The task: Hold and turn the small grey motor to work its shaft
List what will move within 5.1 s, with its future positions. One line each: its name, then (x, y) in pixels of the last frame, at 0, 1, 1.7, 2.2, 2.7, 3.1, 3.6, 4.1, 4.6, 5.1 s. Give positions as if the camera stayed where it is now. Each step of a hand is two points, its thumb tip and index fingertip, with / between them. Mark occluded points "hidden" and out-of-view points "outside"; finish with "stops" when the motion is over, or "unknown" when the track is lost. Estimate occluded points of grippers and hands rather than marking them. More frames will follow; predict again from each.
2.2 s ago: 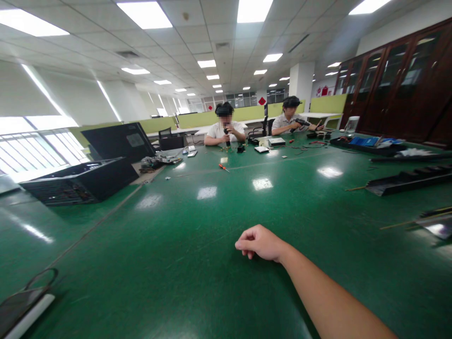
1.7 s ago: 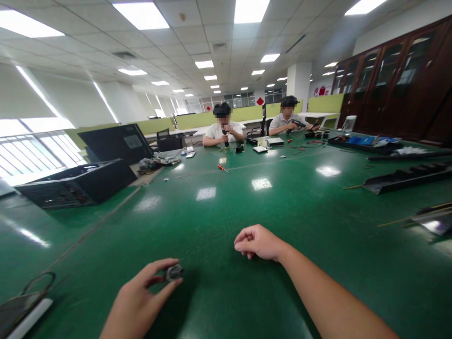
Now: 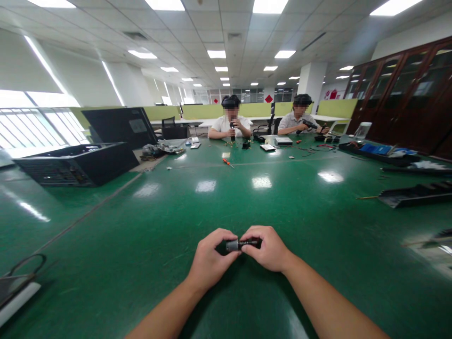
right hand: (243, 248)/(239, 247) (245, 247)/(241, 245) (245, 248)/(241, 245) (245, 246)/(243, 245) (246, 245)/(244, 245) (248, 243)/(245, 244) (248, 242)/(246, 244) (248, 242)/(246, 242) stops

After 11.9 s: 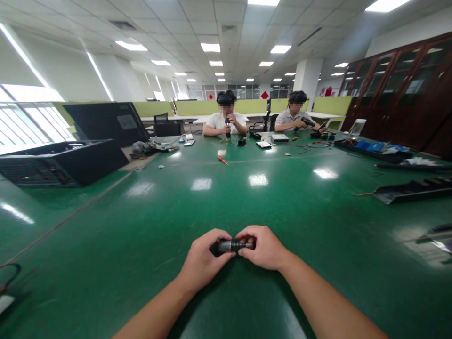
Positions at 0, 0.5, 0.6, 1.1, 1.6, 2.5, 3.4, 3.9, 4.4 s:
right hand: (242, 253)/(235, 243) (239, 254)/(235, 251) (239, 254)/(234, 251) (238, 253)/(234, 253) (238, 252)/(235, 252) (240, 251)/(237, 252) (240, 249)/(239, 253) stops

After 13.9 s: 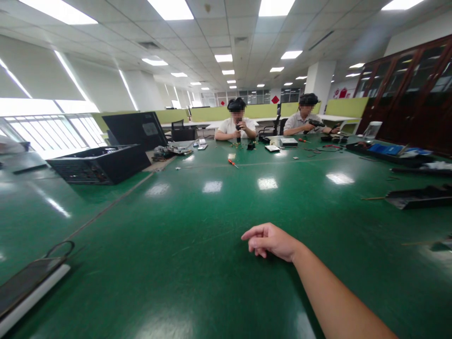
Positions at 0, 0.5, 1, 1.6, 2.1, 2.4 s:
small grey motor with shaft: hidden hidden (157, 260) (236, 242) stops

